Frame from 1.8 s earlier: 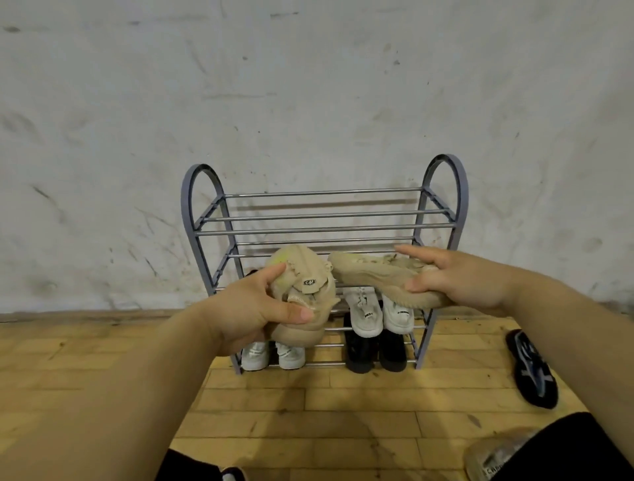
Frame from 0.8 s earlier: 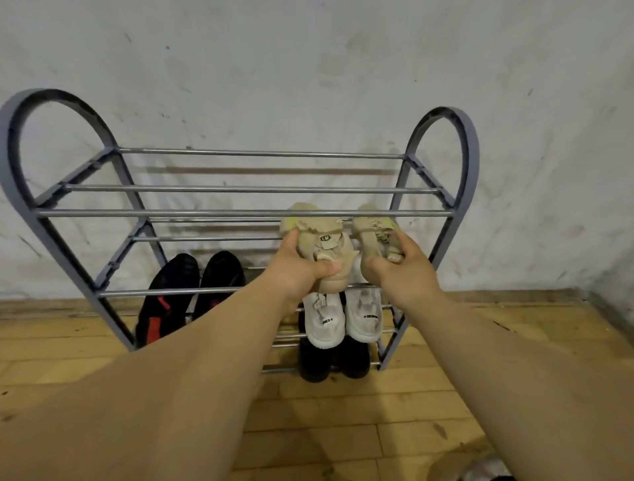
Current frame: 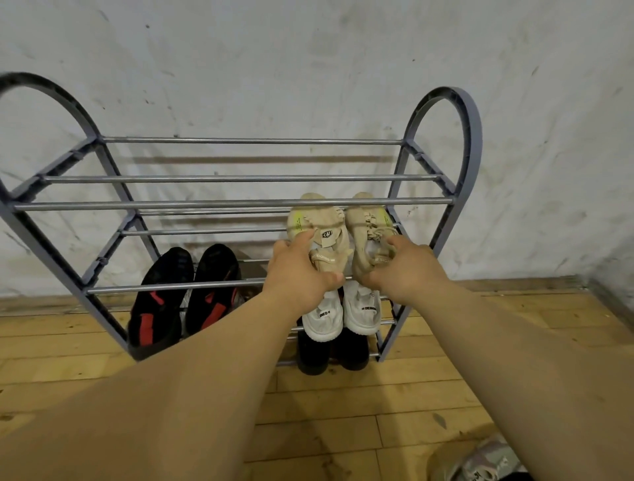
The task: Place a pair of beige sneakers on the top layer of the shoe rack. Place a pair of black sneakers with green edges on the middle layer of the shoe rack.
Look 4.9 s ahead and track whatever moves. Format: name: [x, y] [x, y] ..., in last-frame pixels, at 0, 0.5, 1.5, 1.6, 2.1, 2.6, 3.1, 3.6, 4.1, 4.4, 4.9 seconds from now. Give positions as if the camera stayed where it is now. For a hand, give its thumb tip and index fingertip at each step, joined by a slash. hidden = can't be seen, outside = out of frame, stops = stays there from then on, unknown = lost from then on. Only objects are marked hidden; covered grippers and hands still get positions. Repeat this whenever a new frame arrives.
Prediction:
beige sneaker with lime accent: [321, 236] [332, 235] [273, 248] stops
left hand: [343, 276]/[309, 231] [347, 277]/[325, 231] unknown
right hand: [360, 272]/[385, 239] [387, 273]/[396, 238] unknown

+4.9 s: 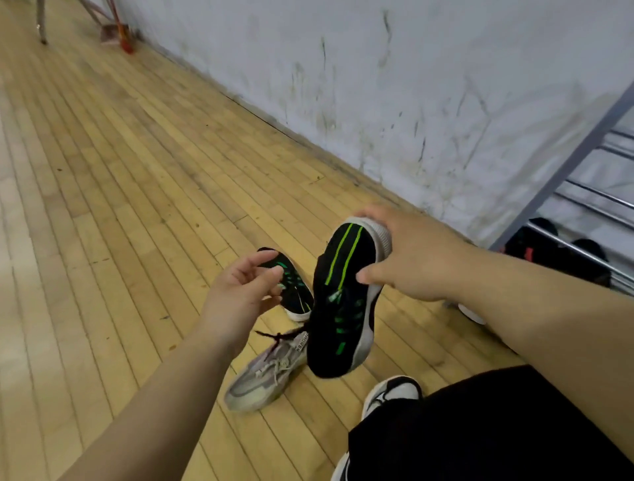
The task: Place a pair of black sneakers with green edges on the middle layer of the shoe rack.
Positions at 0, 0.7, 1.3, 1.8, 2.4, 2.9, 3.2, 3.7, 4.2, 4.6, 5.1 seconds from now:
black sneaker with green stripes: [346, 296] [403, 293] [490, 285] outside outside outside outside outside outside stops
black sneaker with green stripes: [289, 285] [284, 278] [358, 292] outside [597, 285] [632, 296] [625, 292] [591, 274] [590, 271] outside outside
left hand: [280, 273]/[278, 257] [302, 307]/[303, 282] [362, 255]/[366, 249] outside outside outside outside [628, 224]/outside outside outside outside
right hand: [355, 280]/[348, 214] [424, 287]/[435, 267] [539, 279]/[555, 242] outside outside outside outside outside outside outside outside

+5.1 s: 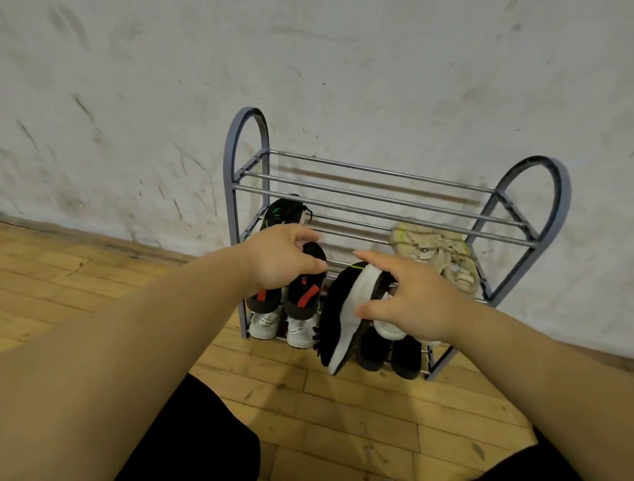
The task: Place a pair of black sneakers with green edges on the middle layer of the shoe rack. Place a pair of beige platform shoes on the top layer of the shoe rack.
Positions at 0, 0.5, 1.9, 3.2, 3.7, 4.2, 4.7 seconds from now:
black sneaker with green stripes: [283, 215] [283, 215] [280, 225] [274, 225] stops
black sneaker with green stripes: [350, 314] [376, 246] [334, 233] [321, 227] stops
left hand: [327, 261]/[321, 233] [339, 267]/[348, 231] [293, 260]/[284, 226] [57, 351]/[35, 319] outside outside outside/[13, 300]
right hand: [355, 306]/[352, 244] [374, 269]/[391, 195] [329, 258]/[341, 226] [60, 326]/[85, 276] outside [11, 464]/[24, 388] [68, 283]/[62, 257]

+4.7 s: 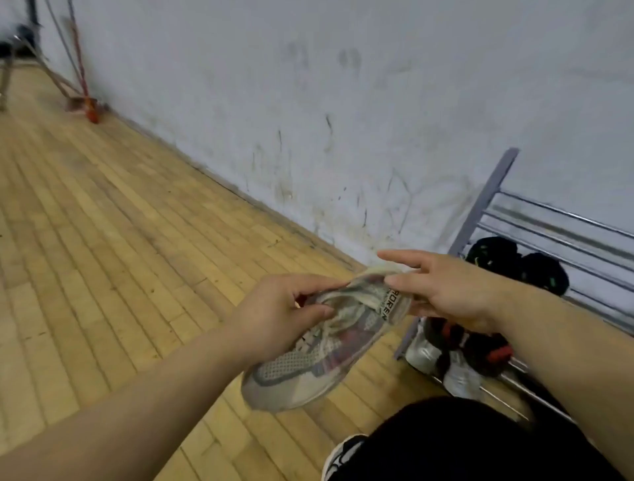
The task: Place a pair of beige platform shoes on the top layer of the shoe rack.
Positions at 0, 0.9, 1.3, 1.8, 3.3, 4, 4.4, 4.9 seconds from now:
beige and grey platform shoe: [327, 339] outside outside outside outside [615, 314] [622, 321] outside
left hand: [329, 308]/[347, 283] outside outside outside outside outside outside outside
right hand: [382, 283]/[372, 258] outside outside outside outside outside outside outside

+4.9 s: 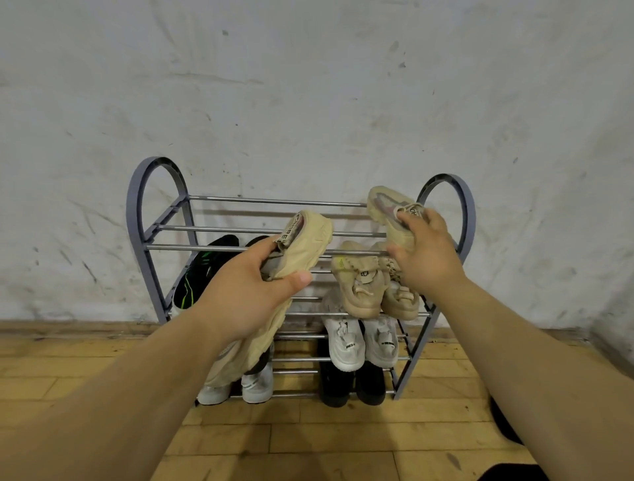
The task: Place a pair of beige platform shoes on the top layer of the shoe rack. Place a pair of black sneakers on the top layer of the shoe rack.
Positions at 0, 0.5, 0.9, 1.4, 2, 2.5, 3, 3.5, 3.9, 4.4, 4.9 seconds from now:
beige and grey platform shoe: [275, 293] [284, 288] [326, 294] [344, 289] [354, 213] [365, 217] stops
beige and grey platform shoe: [396, 215] [404, 216] [415, 220] stops
black sneaker with grey pattern: [503, 422] [503, 422] [503, 422] [503, 422] [503, 422] [503, 422] [503, 422] [503, 422] [507, 391] [495, 431] outside
left hand: [307, 271]/[300, 238] [313, 279]/[308, 246] [340, 323]/[351, 263] [338, 320]/[343, 257] [306, 270]/[299, 231] [300, 284]/[295, 248] [402, 348]/[390, 296] [488, 405]/[474, 366] [421, 429]/[419, 403] [481, 463]/[479, 404] outside
right hand: [388, 245]/[400, 214] [402, 238]/[414, 209] [362, 303]/[344, 250] [371, 306]/[349, 257] [360, 245]/[372, 225] [357, 239]/[374, 226] [479, 324]/[490, 318] [527, 452]/[548, 436] [493, 419]/[525, 412] [519, 463]/[514, 454] outside

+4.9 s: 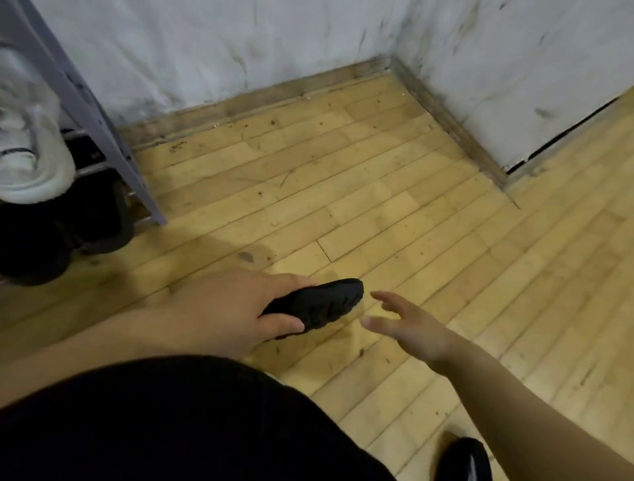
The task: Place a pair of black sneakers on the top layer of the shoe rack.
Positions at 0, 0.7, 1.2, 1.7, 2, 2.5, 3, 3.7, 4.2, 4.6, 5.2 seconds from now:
black sneaker with grey pattern: [312, 305] [340, 339] [289, 307] [215, 284] hidden hidden hidden hidden hidden hidden hidden
black sneaker with grey pattern: [463, 460] outside [344, 340] [306, 278] [94, 84] hidden hidden hidden hidden hidden hidden
left hand: [307, 316]/[326, 273] [332, 357]/[351, 310] [292, 329]/[296, 281] [218, 320]/[225, 263] unknown
right hand: [358, 320]/[367, 293] [433, 445]/[464, 408] [334, 321]/[377, 273] [295, 317]/[328, 252] [191, 181]/outside unknown

